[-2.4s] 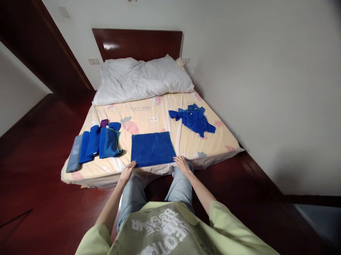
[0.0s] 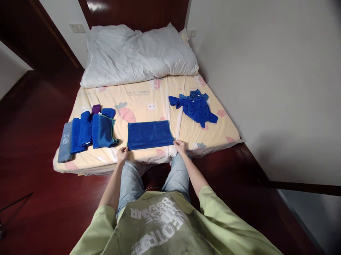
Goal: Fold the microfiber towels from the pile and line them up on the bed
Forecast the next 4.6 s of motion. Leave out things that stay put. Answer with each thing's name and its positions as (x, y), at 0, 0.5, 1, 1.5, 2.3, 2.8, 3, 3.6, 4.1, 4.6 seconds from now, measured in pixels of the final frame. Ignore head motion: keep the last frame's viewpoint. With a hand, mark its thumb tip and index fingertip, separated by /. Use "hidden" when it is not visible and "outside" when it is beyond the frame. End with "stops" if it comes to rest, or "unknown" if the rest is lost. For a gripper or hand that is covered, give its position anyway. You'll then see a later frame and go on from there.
blue towel with green trim: (150, 135) (149, 134) (150, 135) (149, 137) (151, 143) (150, 140) (150, 139) (150, 139) (150, 139) (151, 145)
left hand: (127, 147)/(128, 148) (133, 152)/(131, 143) (133, 150)/(138, 143) (131, 152)/(137, 146) (126, 158)/(130, 152) (128, 150)/(127, 150) (127, 149)/(127, 150) (128, 150)/(126, 146) (132, 149)/(136, 143) (129, 157)/(135, 150)
right hand: (173, 140)/(173, 142) (173, 143)/(171, 137) (170, 145)/(166, 140) (172, 147)/(166, 142) (177, 152)/(171, 147) (173, 142)/(175, 146) (173, 141)/(175, 145) (175, 143)/(175, 141) (172, 145)/(167, 139) (174, 151)/(168, 146)

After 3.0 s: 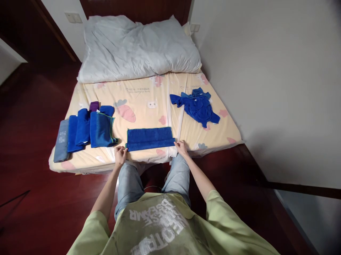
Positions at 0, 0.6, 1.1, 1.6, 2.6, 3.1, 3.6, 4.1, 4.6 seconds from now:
blue towel with green trim: (150, 139) (150, 139) (150, 138) (151, 145) (151, 142) (151, 141) (151, 148) (151, 141) (151, 141)
left hand: (127, 148)/(126, 150) (127, 150)/(125, 146) (131, 149)/(136, 142) (128, 157)/(135, 149) (128, 145)/(126, 142) (131, 149)/(135, 142) (128, 156)/(133, 148) (128, 142)/(127, 140) (129, 141)/(127, 139)
right hand: (174, 141)/(175, 146) (176, 143)/(176, 141) (172, 145)/(168, 139) (174, 151)/(169, 147) (173, 142)/(174, 141) (173, 145)/(169, 139) (175, 150)/(170, 146) (172, 138)/(172, 139) (171, 138)/(171, 137)

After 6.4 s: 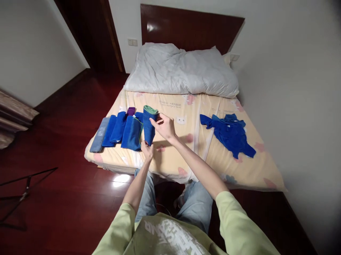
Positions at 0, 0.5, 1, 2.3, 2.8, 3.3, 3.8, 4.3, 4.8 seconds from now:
blue towel with green trim: (150, 125) (147, 128) (135, 131) stops
long royal blue towel: (233, 138) (233, 138) (233, 138) (233, 138) (233, 136) (233, 134) (338, 79) (302, 172) (245, 194)
left hand: (151, 144)/(148, 144) (149, 146)/(147, 145) (154, 180)/(150, 184) (157, 183)/(151, 189) (155, 183)/(150, 189) (154, 185)/(149, 191) (151, 191)/(146, 196) (154, 195)/(148, 199) (268, 221)/(261, 193)
right hand: (149, 119)/(154, 122) (145, 122)/(149, 124) (159, 130)/(161, 125) (232, 144)/(233, 140) unknown

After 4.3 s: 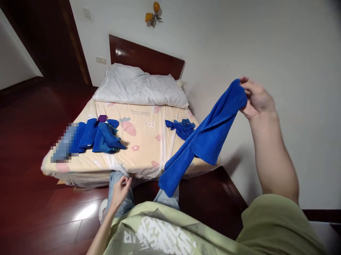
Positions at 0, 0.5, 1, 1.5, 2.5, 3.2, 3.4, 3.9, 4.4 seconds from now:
long royal blue towel: (208, 135) (186, 148) (195, 144) (191, 161) (184, 134) (181, 141) (179, 149) (166, 151) (161, 147)
left hand: (132, 178)/(127, 184) (187, 147)/(185, 139) (169, 159)/(162, 159) (132, 166)/(130, 168) (134, 104)/(132, 104) (128, 116)/(125, 115) (125, 129)/(122, 130) (134, 131)/(132, 132) (134, 132)/(132, 132)
right hand: (235, 82)/(229, 86) (207, 125)/(202, 127) (226, 112)/(215, 113) (251, 135)/(246, 133) (242, 136)/(241, 136) (231, 144)/(230, 145) (235, 153)/(235, 154) (202, 146)/(204, 147) (190, 140)/(189, 141)

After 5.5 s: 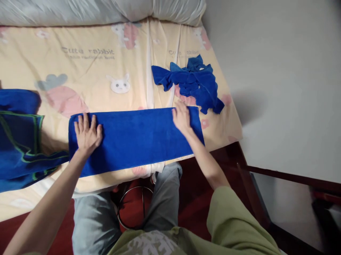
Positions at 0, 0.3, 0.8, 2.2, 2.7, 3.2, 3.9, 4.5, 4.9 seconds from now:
blue towel with green trim: (20, 147) (20, 147) (20, 147) (20, 147) (20, 147) (20, 147) outside outside outside
left hand: (104, 126)/(98, 115) (136, 128)/(134, 117) (102, 120)/(94, 110) (102, 162)/(92, 148) (99, 164)/(90, 150) (90, 171)/(93, 156) (49, 175)/(59, 160) (106, 153)/(101, 140) (84, 169)/(76, 155)
right hand: (173, 109)/(173, 98) (134, 127)/(132, 117) (187, 111)/(191, 104) (192, 138)/(195, 129) (197, 140)/(201, 131) (196, 140)/(201, 132) (196, 140)/(201, 131) (163, 144)/(164, 133) (194, 141)/(198, 132)

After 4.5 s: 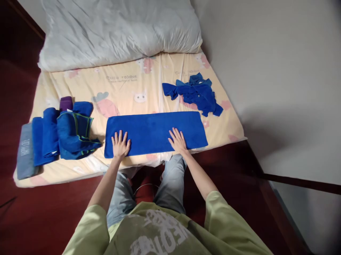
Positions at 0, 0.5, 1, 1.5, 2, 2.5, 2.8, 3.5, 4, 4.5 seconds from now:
long royal blue towel: (156, 132) (156, 132) (156, 132) (156, 132) (155, 133) (156, 133) (156, 132) (158, 131) (151, 130) (108, 157)
left hand: (130, 140)/(127, 132) (116, 149)/(111, 140) (138, 190)/(141, 191) (148, 146)/(149, 148) (157, 116)/(156, 115) (157, 113)/(154, 112) (157, 109)/(154, 111) (153, 96)/(153, 101) (85, 87)/(90, 97) outside
right hand: (171, 137)/(171, 129) (196, 136)/(199, 130) (162, 157)/(161, 156) (159, 150)/(159, 151) (158, 153)/(158, 150) (159, 152)/(159, 151) (161, 152)/(159, 152) (172, 152)/(168, 152) (215, 119)/(211, 126) (207, 90)/(201, 110)

